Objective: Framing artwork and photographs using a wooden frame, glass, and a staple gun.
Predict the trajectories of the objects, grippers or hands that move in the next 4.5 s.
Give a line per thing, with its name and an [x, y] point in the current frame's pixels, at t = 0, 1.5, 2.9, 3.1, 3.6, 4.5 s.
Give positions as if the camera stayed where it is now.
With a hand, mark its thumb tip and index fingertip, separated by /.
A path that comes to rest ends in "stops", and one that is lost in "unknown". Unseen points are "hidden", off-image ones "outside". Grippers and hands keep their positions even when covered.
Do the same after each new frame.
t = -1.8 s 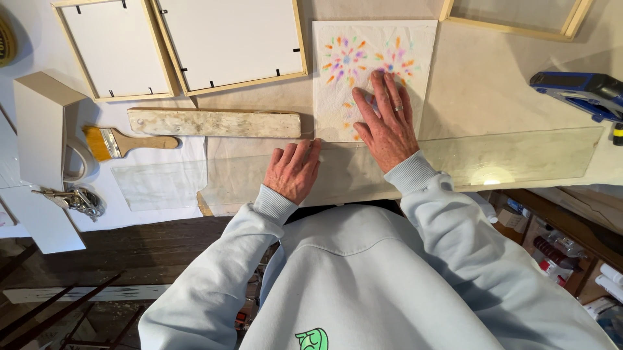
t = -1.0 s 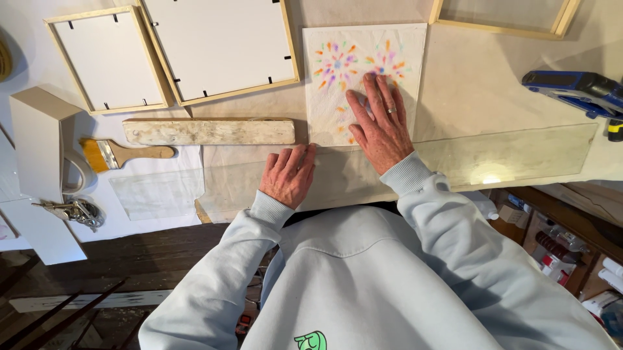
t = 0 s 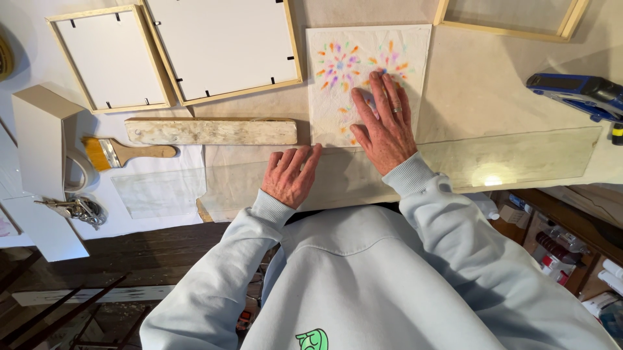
left hand: [311, 160]/[321, 145] [329, 92]/[322, 70] [326, 91]/[321, 71] [327, 91]/[322, 70] [327, 93]/[323, 70] [324, 131]/[326, 121]
right hand: [349, 120]/[353, 88] [318, 45]/[311, 43] [313, 39]/[306, 39] [314, 39]/[307, 40] [314, 46]/[302, 40] [417, 139]/[417, 133]

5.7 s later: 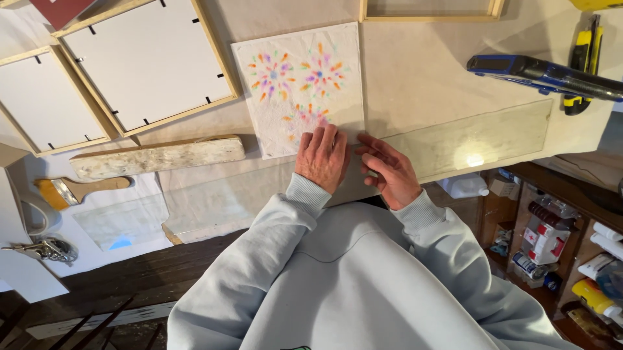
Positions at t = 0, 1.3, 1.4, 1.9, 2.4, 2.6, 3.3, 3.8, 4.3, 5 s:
left hand: [344, 136]/[340, 143] [351, 129]/[343, 134] [349, 130]/[342, 134] [349, 131]/[343, 132] [343, 143]/[346, 128] [342, 145]/[345, 128] [341, 144]/[345, 127] [345, 143]/[350, 123] [350, 165]/[355, 130] [347, 165]/[356, 128]
right hand: [365, 157]/[362, 137] [363, 159]/[363, 139] [362, 159]/[362, 138] [357, 141]/[363, 126] [355, 136]/[357, 135] [359, 138]/[358, 136] [367, 141]/[366, 140] [360, 140]/[366, 132] [368, 139]/[372, 134] [359, 147]/[364, 136]

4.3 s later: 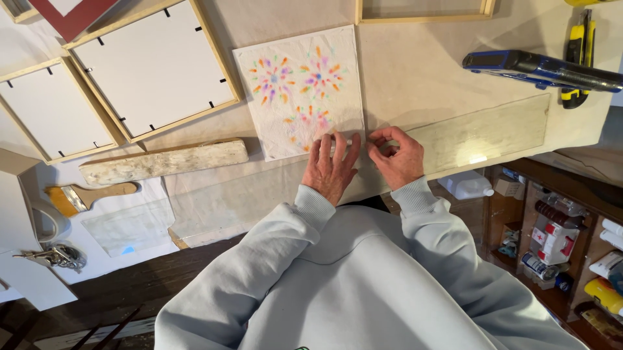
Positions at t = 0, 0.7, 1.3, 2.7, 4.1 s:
right hand: [369, 143]/[374, 138] [361, 152]/[366, 140] [369, 149]/[371, 139] [360, 154]/[365, 139] [369, 140]/[371, 132]

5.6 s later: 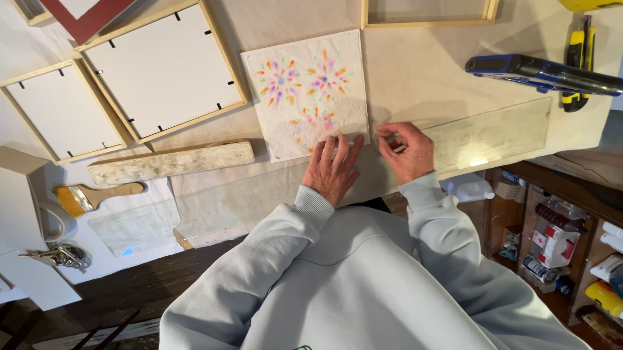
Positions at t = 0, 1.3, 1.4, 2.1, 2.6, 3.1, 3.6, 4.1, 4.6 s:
light wooden frame with glass pane: [429, 10] [429, 10] [429, 10] [429, 10] [429, 10] [429, 10] [429, 10] outside outside
left hand: [357, 173]/[360, 135] [359, 170]/[356, 134] [359, 168]/[352, 137] [336, 159]/[322, 130] [311, 145]/[288, 115] [298, 138]/[273, 108] [336, 89]/[320, 58] outside [359, 6]/outside
right hand: [382, 138]/[379, 128] [369, 141]/[367, 133] [368, 142]/[367, 133] [366, 142]/[368, 139] [357, 131]/[357, 106] [352, 133]/[354, 108] [396, 68]/[434, 32] outside outside

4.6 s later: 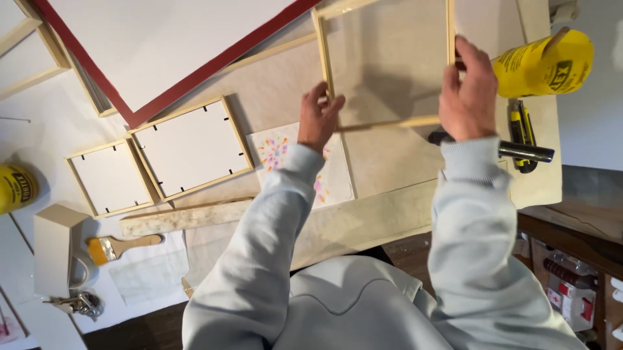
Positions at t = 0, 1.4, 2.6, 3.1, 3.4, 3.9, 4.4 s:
light wooden frame with glass pane: [387, 58] [380, 163] [385, 168] [394, 161] [400, 158] [408, 152] [424, 119]
left hand: [341, 99]/[328, 84] [269, 201]/[246, 187] [245, 289]/[242, 288] [177, 285]/[164, 280] [182, 268]/[173, 261] [357, 201]/[343, 177] [385, 155]/[354, 136]
right hand: [451, 69]/[456, 38] [426, 194]/[433, 164] [426, 199]/[436, 167] unknown

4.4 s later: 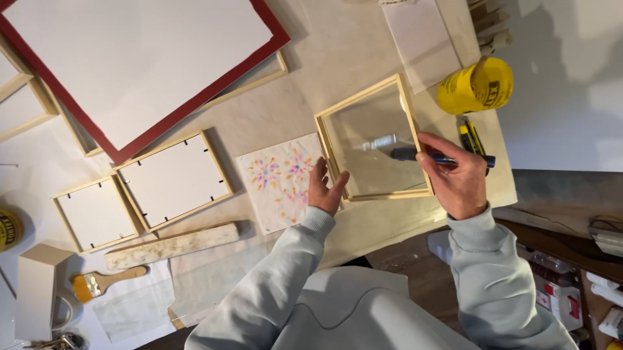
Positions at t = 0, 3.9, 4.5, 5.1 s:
light wooden frame with glass pane: [373, 142] hidden [392, 38] [392, 38]
white paper towel: hidden outside outside [614, 303]
left hand: [350, 174]/[322, 159] outside outside [562, 316]/[551, 301]
right hand: [416, 156]/[418, 137] outside outside outside

